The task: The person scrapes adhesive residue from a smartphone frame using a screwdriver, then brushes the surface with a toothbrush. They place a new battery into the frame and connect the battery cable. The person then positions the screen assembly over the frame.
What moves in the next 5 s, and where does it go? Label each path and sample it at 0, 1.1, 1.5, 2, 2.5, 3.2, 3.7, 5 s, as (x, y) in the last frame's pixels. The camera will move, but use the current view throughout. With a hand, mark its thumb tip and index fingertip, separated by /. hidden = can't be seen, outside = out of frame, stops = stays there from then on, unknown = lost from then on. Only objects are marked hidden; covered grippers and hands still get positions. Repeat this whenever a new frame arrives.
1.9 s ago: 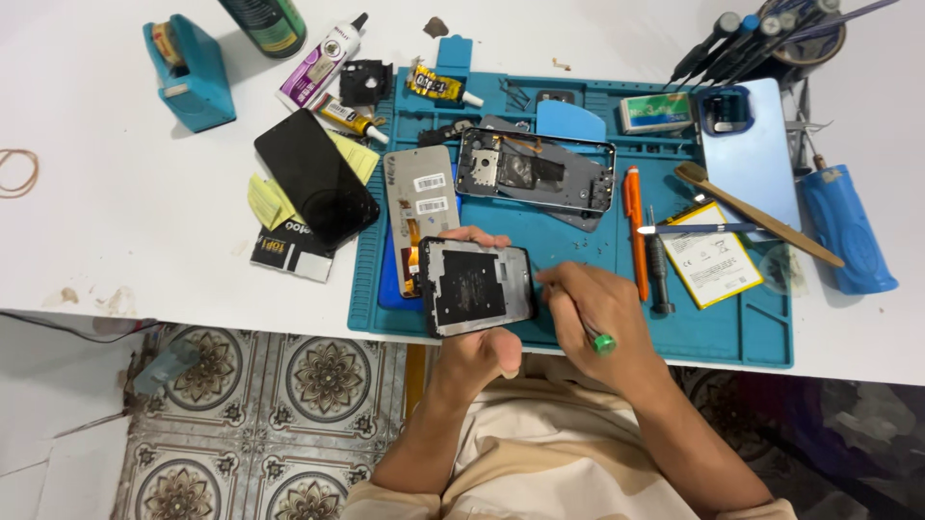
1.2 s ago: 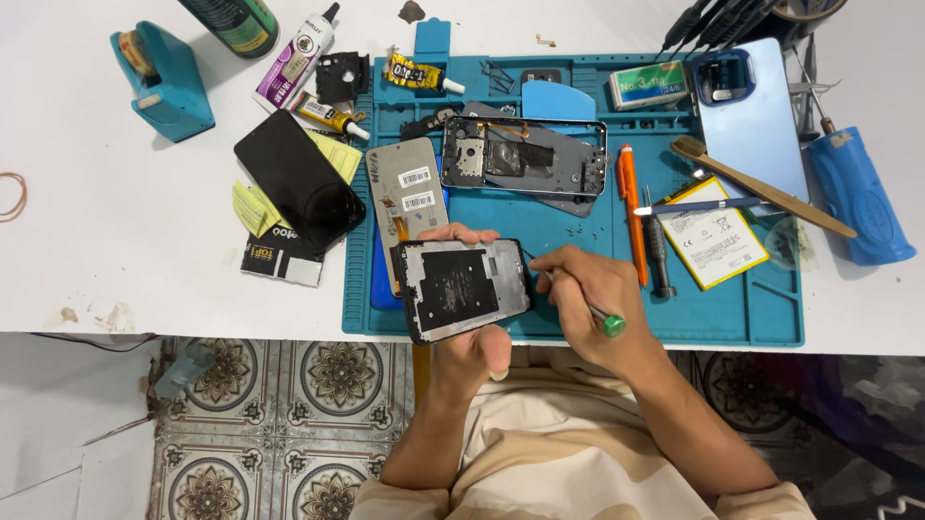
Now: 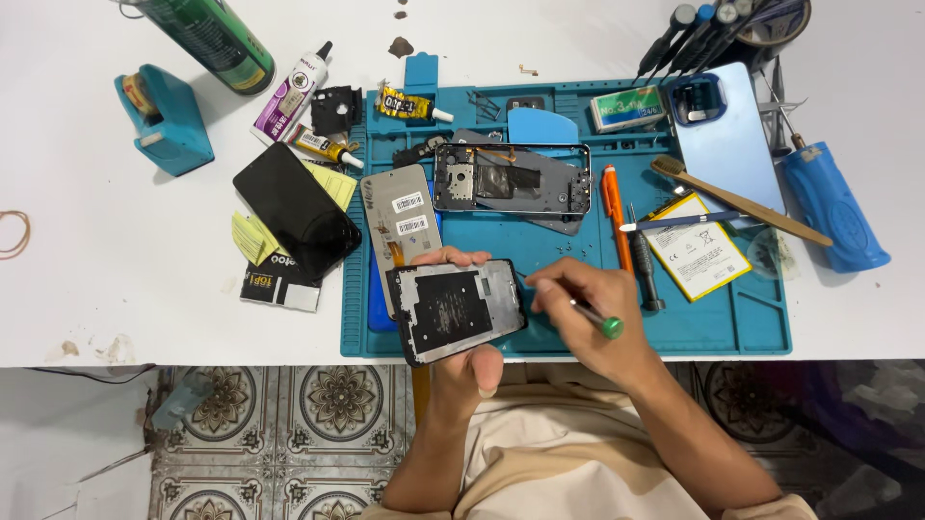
black and silver phone frame: (457, 308) (459, 304) (462, 301) (465, 302) (465, 303) (485, 295) (487, 288) (471, 287)
green-capped metal screwdriver: (575, 303) (575, 293) (576, 289) (605, 316) (599, 316) (594, 361) (579, 317) (531, 274)
left hand: (486, 388)/(447, 254) (486, 380)/(452, 250) (487, 376)/(452, 248) (493, 379)/(447, 247) (490, 400)/(448, 251) (508, 340)/(474, 245) (525, 356)/(482, 238) (489, 323)/(486, 269)
right hand: (545, 285)/(534, 282) (547, 281)/(533, 265) (547, 274)/(534, 263) (577, 306)/(558, 317) (573, 317)/(541, 332) (556, 344)/(523, 351) (532, 312)/(501, 333) (497, 266)/(475, 250)

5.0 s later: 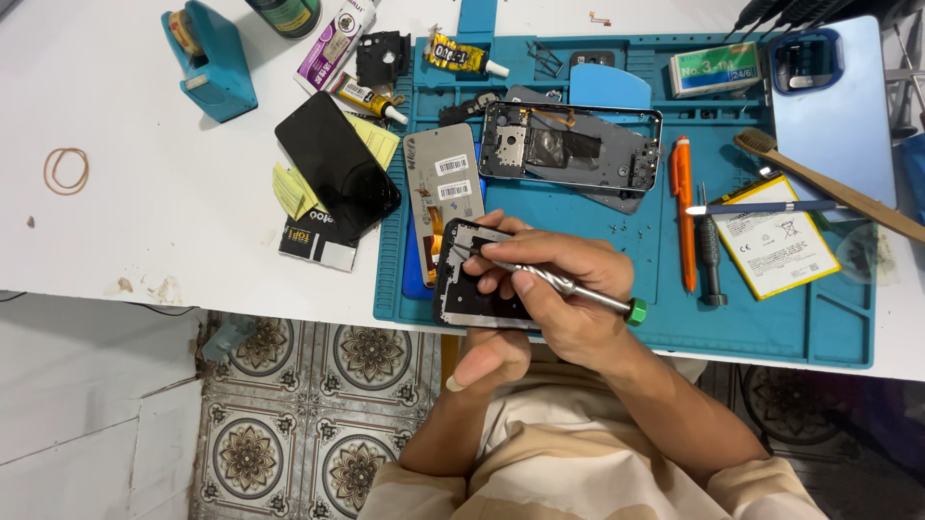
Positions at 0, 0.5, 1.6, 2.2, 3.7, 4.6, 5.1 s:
green-capped metal screwdriver: (555, 282) (566, 278) (568, 273) (577, 287) (560, 315) (555, 317) (544, 318)
left hand: (507, 318)/(510, 259) (504, 320)/(516, 260) (487, 322)/(520, 258) (439, 326)/(511, 234) (429, 288)/(485, 195) (437, 289)/(474, 196) (432, 282)/(460, 192)
right hand: (518, 268)/(495, 249) (528, 266)/(504, 248) (530, 260)/(506, 244) (534, 270)/(519, 236) (525, 256)/(524, 228) (513, 274)/(518, 232) (506, 281)/(505, 232)

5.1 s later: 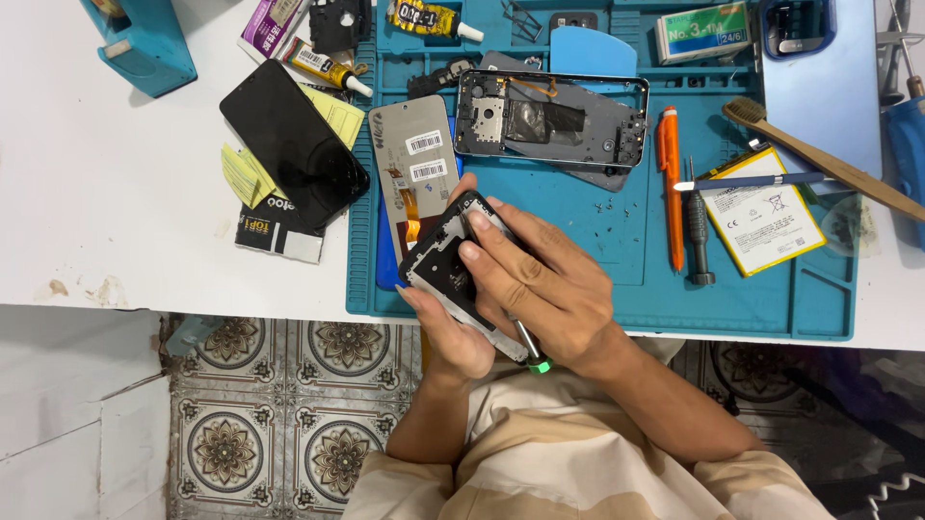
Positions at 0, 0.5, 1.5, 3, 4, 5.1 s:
green-capped metal screwdriver: (517, 324) (525, 328) (533, 328) (550, 330) (547, 327) (556, 320)
left hand: (398, 292)/(424, 189) (401, 291)/(433, 191) (402, 292)/(431, 194) (407, 312)/(444, 205) (409, 313)/(448, 206) (426, 297)/(463, 201)
right hand: (477, 285)/(473, 236) (478, 278)/(476, 242) (481, 277)/(483, 243) (513, 260)/(502, 240) (512, 259)/(501, 239) (519, 258)/(505, 227)

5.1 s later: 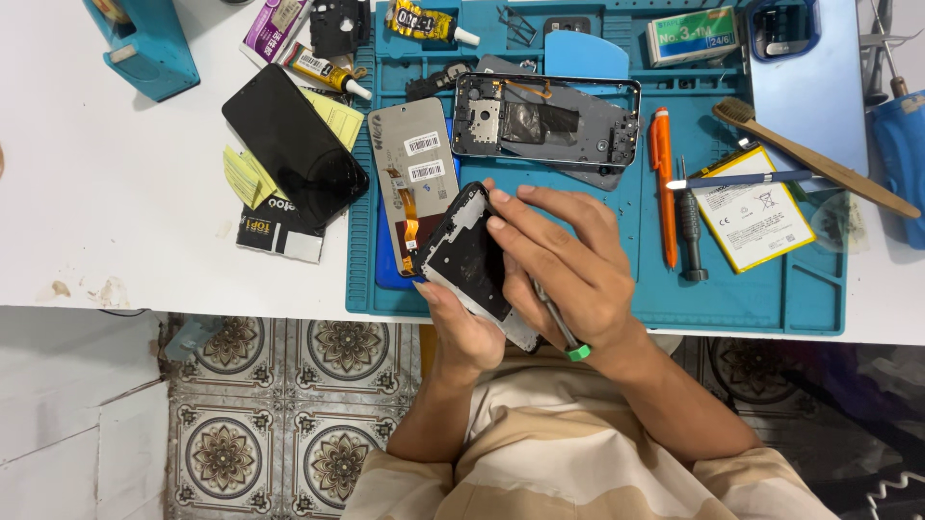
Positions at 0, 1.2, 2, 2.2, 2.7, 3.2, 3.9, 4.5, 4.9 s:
black and silver phone frame: (480, 267) (484, 270) (489, 276) (494, 283) (459, 286) (450, 287) (447, 296) (478, 314) (523, 356)
green-capped metal screwdriver: (551, 309) (596, 361) (627, 386) (631, 384) (748, 337) (727, 213) (664, 203) stops
left hand: (422, 288)/(459, 196) (423, 301)/(461, 205) (428, 304)/(454, 204) (424, 318)/(459, 214) (381, 341)/(407, 229) (413, 347)/(383, 232) (378, 355)/(412, 217) (417, 353)/(472, 240) (498, 436)/(543, 302)
right hand: (513, 250)/(499, 218) (556, 313)/(543, 278) (592, 352)/(573, 314) (599, 355)/(579, 313) (762, 296)/(697, 321) (708, 247)/(736, 201) (616, 232)/(654, 192) (760, 259)/(799, 235) (633, 258)/(647, 215)

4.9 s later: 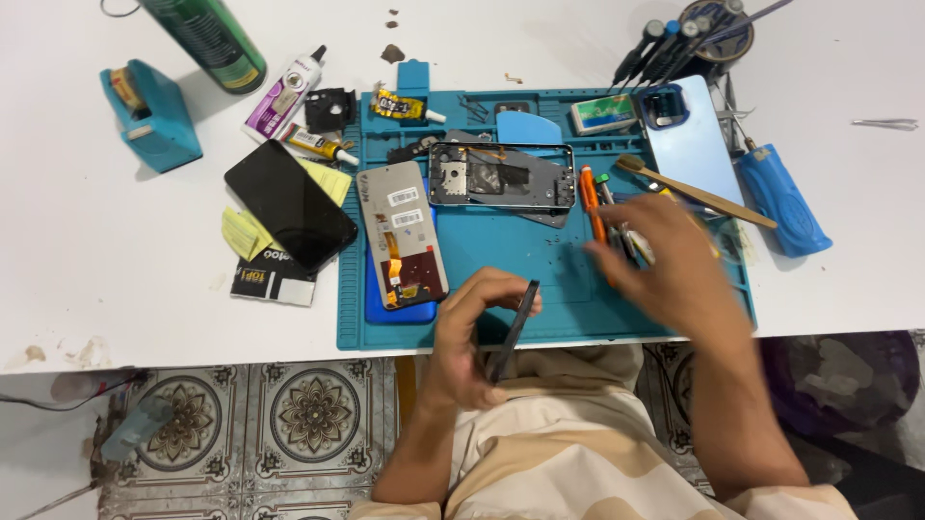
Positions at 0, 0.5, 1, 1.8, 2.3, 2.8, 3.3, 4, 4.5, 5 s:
black and silver phone frame: (513, 332) (344, 359) (418, 286) (492, 250) (510, 254) (523, 276) (598, 313) (589, 341) (564, 338) (500, 277)
screen assembly with orange flex cable: (402, 235) (397, 233) (533, 205) (590, 194) (645, 164) (607, 173) (561, 175) (589, 169) (573, 169) (541, 190)
left hand: (500, 398)/(524, 291) (285, 417)/(348, 304) (370, 350)/(386, 236) (432, 270)/(475, 197) (485, 290)/(489, 228) (468, 321)/(521, 278) (589, 268)/(585, 247) (573, 293)/(571, 292) (571, 396)/(560, 284) (474, 337)/(489, 246)
right hand: (592, 253)/(598, 217) (393, 286)/(439, 254) (567, 250)/(575, 217) (616, 241)/(627, 194) (624, 217)/(642, 180) (619, 215)/(622, 184) (593, 204)/(581, 179) (608, 205)/(596, 190) (594, 207)/(590, 178) (560, 238)/(570, 203)

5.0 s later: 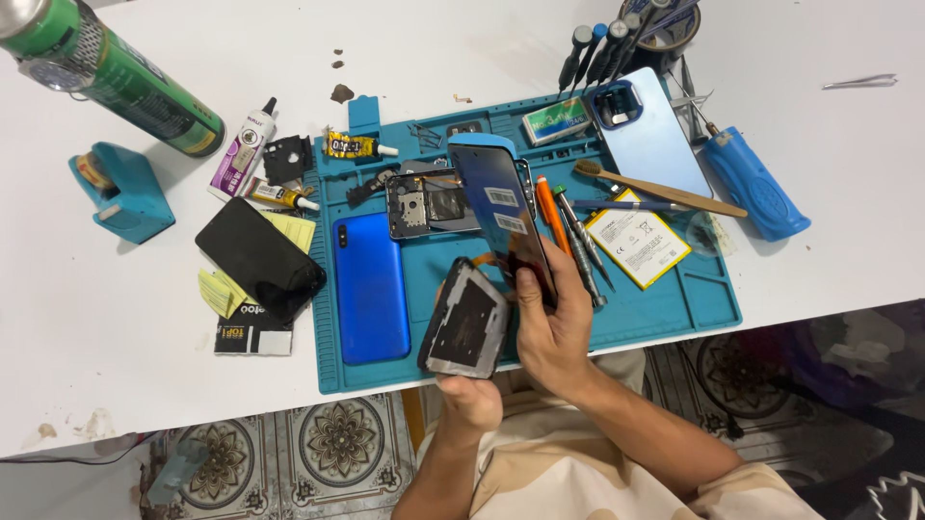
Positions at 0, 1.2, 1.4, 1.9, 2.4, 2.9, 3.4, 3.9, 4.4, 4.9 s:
black and silver phone frame: (467, 321) (434, 302) (443, 303) (440, 299) (427, 295) (414, 308) (430, 314) (465, 306) (456, 296) (523, 237)
screen assembly with orange flex cable: (503, 220) (570, 249) (573, 250) (562, 260) (516, 269) (493, 273) (479, 286) (465, 300) (455, 291) (523, 237)
left hand: (441, 391)/(456, 286) (366, 366)/(441, 265) (388, 367)/(453, 269) (402, 352)/(463, 272) (385, 331)/(398, 274) (367, 360)/(387, 283) (415, 373)/(432, 285) (480, 368)/(453, 265) (466, 353)/(451, 266) (499, 321)/(447, 259)
right hand: (521, 274)/(526, 236) (580, 306)/(583, 263) (582, 308)/(587, 268) (576, 312)/(588, 272) (535, 307)/(538, 285) (517, 313)/(514, 285) (510, 333)/(503, 296) (507, 351)/(485, 315) (491, 352)/(471, 310) (567, 275)/(556, 250)

